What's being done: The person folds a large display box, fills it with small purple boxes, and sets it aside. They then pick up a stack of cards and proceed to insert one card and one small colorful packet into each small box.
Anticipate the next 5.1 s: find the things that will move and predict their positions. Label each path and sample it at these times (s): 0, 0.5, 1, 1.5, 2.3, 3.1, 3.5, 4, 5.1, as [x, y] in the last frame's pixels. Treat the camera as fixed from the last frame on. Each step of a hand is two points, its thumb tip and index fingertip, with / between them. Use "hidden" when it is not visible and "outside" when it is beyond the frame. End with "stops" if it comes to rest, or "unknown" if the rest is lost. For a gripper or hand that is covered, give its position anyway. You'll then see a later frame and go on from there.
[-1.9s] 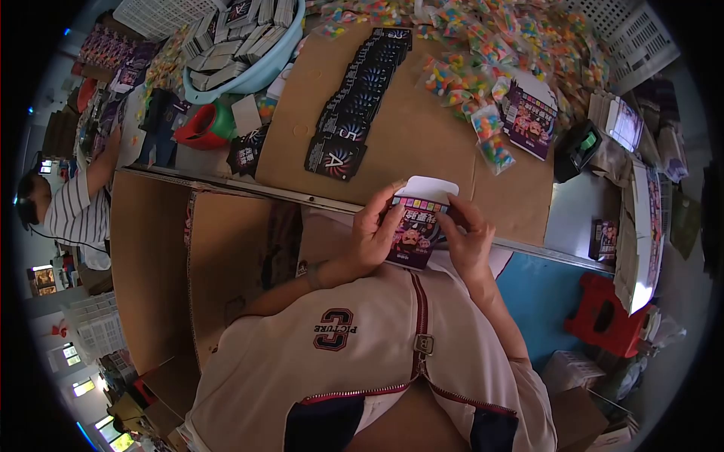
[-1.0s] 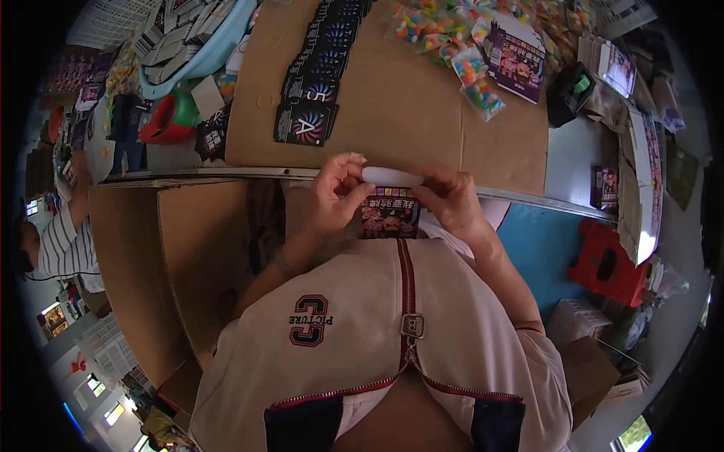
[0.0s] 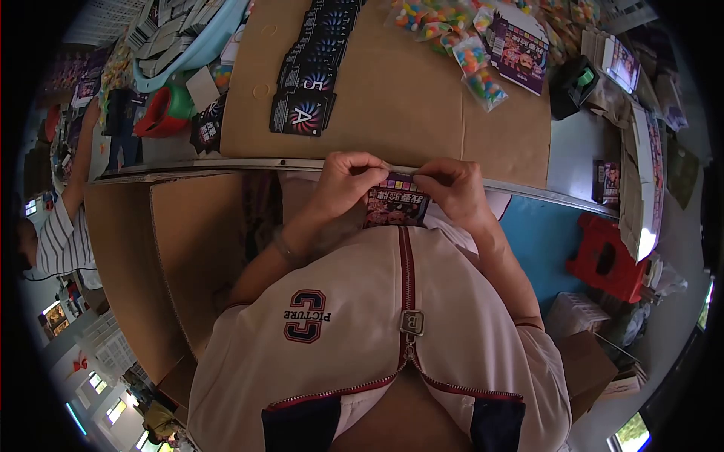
small purple box: [396, 203] [381, 163] [372, 142] [262, 158] [266, 176] [271, 181] stops
small colorful packet: [486, 89] [486, 89] [486, 89] [360, 117] [289, 145] [282, 149] [282, 149] [282, 149] [288, 148]
black playing card stack: [302, 113] [302, 113] [302, 113] [302, 113] [302, 113] [302, 113] [302, 113] [302, 113] [286, 139]
left hand: [382, 175]/[388, 173] [344, 133]/[351, 132] [399, 162]/[326, 111] [305, 158]/[224, 142] [308, 177]/[229, 164] [311, 184]/[242, 164] stops
right hand: [422, 182]/[419, 180] [420, 177]/[394, 153] [402, 162]/[404, 134] [375, 126]/[379, 113] [310, 154]/[303, 127] [317, 159]/[314, 122] [316, 161]/[310, 127] [313, 158]/[312, 116] [305, 156]/[308, 124]

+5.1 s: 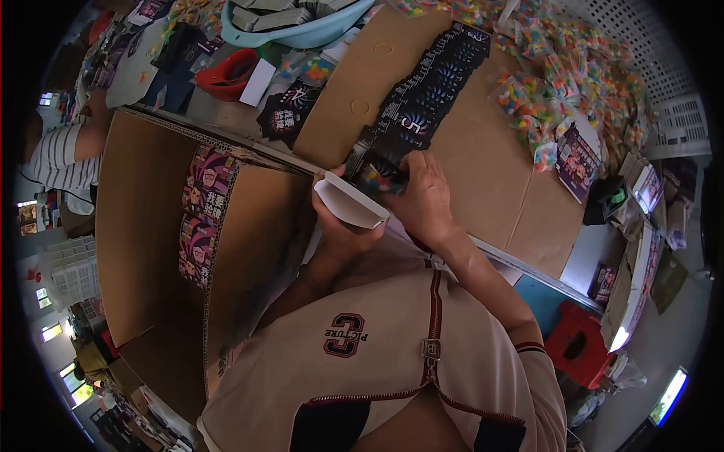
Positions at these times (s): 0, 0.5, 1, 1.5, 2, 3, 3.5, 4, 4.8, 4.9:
small purple box: [351, 203] [448, 192] [478, 183] [470, 179] [467, 182] [474, 194] [472, 203] [476, 198] [599, 283] [602, 281]
small colorful packet: [378, 180] [441, 182] [524, 188] hidden hidden hidden hidden hidden hidden hidden
black playing card stack: [379, 169] [476, 184] [541, 180] [484, 179] [481, 192] [496, 198] hidden hidden hidden hidden
left hand: [383, 219]/[325, 175] [449, 231]/[423, 161] [483, 213]/[463, 156] [487, 208]/[450, 147] [463, 202]/[455, 169] [455, 188]/[463, 158] [466, 205]/[478, 198] [467, 192]/[474, 187] [488, 209]/[489, 205] [489, 211]/[489, 208]
right hand: [387, 191]/[403, 164] [460, 190]/[465, 161] [545, 182]/[540, 152] [504, 206]/[530, 184] [489, 201]/[500, 183] [500, 213]/[510, 191] [496, 222]/[503, 210] [479, 231]/[502, 205] [608, 269]/[619, 269] [614, 261]/[626, 257]

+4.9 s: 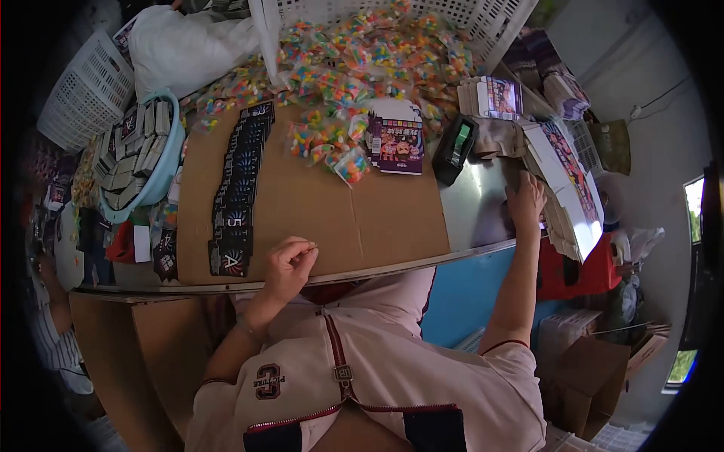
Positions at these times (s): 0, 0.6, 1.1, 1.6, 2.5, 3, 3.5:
small purple box: [397, 142] [399, 157] [344, 223] [301, 254] [318, 318] stops
left hand: [313, 248]/[312, 246] [328, 254]/[326, 250] [332, 232]/[318, 197] [279, 236]/[272, 209] [300, 301]/[292, 301] [305, 286]/[303, 284] [305, 291]/[309, 292]
right hand: [508, 187]/[520, 173] [400, 145]/[407, 127] [345, 210]/[343, 204] [338, 215]/[339, 206] [338, 299]/[335, 295] [337, 287]/[338, 289] [342, 295]/[336, 293]

